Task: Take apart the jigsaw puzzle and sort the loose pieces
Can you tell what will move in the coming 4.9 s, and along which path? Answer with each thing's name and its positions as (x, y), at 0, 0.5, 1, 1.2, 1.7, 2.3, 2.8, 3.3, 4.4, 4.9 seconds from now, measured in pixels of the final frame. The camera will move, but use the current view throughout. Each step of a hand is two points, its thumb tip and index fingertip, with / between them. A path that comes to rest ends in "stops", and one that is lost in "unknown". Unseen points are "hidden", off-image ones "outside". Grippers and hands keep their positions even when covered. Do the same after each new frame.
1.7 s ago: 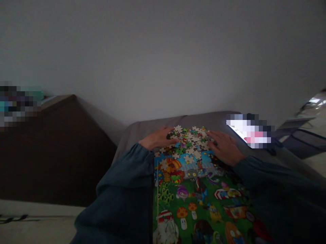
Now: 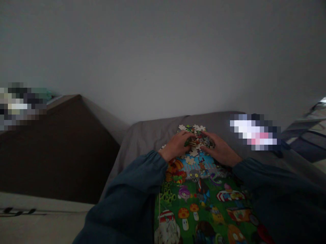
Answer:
orange-yellow jigsaw piece: hidden hidden hidden hidden hidden (173, 161) (173, 158) (170, 140) stops
light blue jigsaw piece: hidden hidden hidden hidden hidden hidden hidden (219, 144) (221, 141) (225, 141)
left hand: (190, 146)/(195, 136) (179, 141)/(179, 133) unknown
right hand: (202, 145)/(200, 133) (206, 146)/(208, 132) (205, 150)/(203, 136) (207, 147)/(201, 137) (210, 151)/(205, 139) (218, 146)/(208, 140) (216, 152)/(211, 144) (219, 149)/(214, 141) (222, 143)/(216, 142) (217, 157)/(216, 152)

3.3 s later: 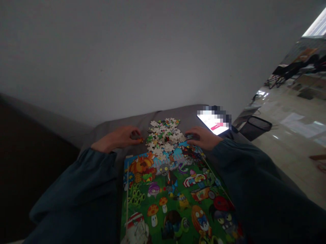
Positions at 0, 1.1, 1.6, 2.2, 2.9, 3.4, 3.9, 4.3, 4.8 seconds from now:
orange and blue jigsaw piece: hidden hidden hidden hidden hidden (160, 165) (155, 169) (135, 158) (133, 158)
left hand: (139, 143)/(139, 137) (128, 155)/(128, 148) (131, 153)/(129, 147) (137, 142)/(133, 143) (159, 151)/(157, 152) (157, 166)/(155, 165) (157, 175)/(159, 162) (135, 154)/(134, 148) (134, 154)/(133, 150)
right hand: (187, 141)/(183, 134) (189, 136)/(185, 135) (185, 149)/(185, 145) (189, 148)/(188, 145) (182, 154)/(185, 153) (180, 165)/(179, 159) (163, 186)/(159, 167) (165, 170)/(163, 168) (190, 144)/(192, 145)

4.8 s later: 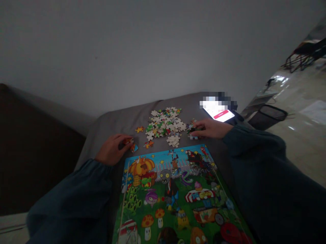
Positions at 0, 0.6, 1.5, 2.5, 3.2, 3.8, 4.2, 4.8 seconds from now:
white-backed yellow jigsaw piece: hidden hidden (169, 139) (170, 146) stops
left hand: (133, 143)/(133, 139) (129, 134)/(130, 137) (121, 141)/(125, 131) (149, 132)/(149, 126) (148, 136)/(145, 123) (143, 135)/(147, 129) (150, 127)/(150, 123) (139, 121)/(139, 118)
right hand: (190, 134)/(192, 135) (186, 130)/(183, 126) (172, 142)/(172, 139) (178, 136)/(179, 134) (168, 151)/(165, 144) (168, 146)/(165, 145) (167, 144)/(165, 145) (170, 144)/(167, 145)

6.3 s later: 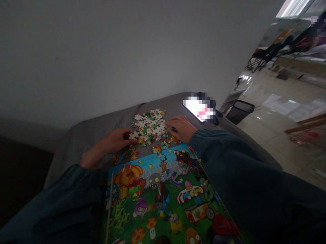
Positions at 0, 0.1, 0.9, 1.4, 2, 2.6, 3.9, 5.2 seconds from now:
white-backed green jigsaw piece: (133, 136) (133, 135) (118, 132) (117, 130) stops
left hand: (138, 140)/(132, 139) (137, 139)/(131, 139) (132, 137)/(134, 134) (154, 143)/(156, 137) (154, 139)/(157, 133) (156, 144)/(155, 141) (151, 150)/(147, 144) (140, 148)/(141, 140)
right hand: (168, 131)/(164, 125) (169, 130)/(164, 125) (177, 122)/(178, 124) (168, 132)/(163, 125) (168, 131)/(162, 131) (172, 122)/(165, 120) (164, 139)/(160, 133) (161, 140)/(156, 134)

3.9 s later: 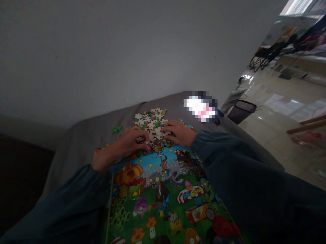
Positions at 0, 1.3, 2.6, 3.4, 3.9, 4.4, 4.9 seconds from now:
left hand: (151, 149)/(148, 143) (140, 147)/(141, 139) (154, 142)/(154, 139) (149, 137)/(148, 130) (148, 136)/(146, 136) (147, 140)/(151, 137) (149, 142)/(150, 142)
right hand: (164, 138)/(160, 133) (162, 139)/(156, 133) (162, 149)/(161, 144) (170, 129)/(169, 124) (170, 126)/(168, 125) (157, 145)/(154, 142) (158, 147)/(153, 142)

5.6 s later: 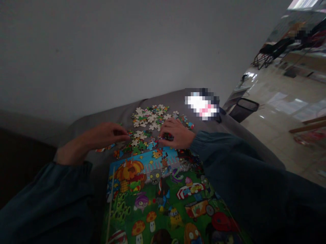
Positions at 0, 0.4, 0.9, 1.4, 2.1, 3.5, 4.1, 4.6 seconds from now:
left hand: (130, 136)/(127, 137) (137, 144)/(134, 142) (129, 146)/(128, 143) (144, 139)/(141, 134) (134, 142)/(134, 135) (147, 133)/(155, 129) (143, 136)/(153, 132) (144, 135)/(153, 132)
right hand: (160, 139)/(163, 137) (160, 137)/(162, 138) (161, 137)/(163, 138) (161, 137)/(163, 138) (162, 136)/(163, 137) (161, 136)/(156, 131) (166, 126)/(164, 124) (165, 129)/(167, 127)

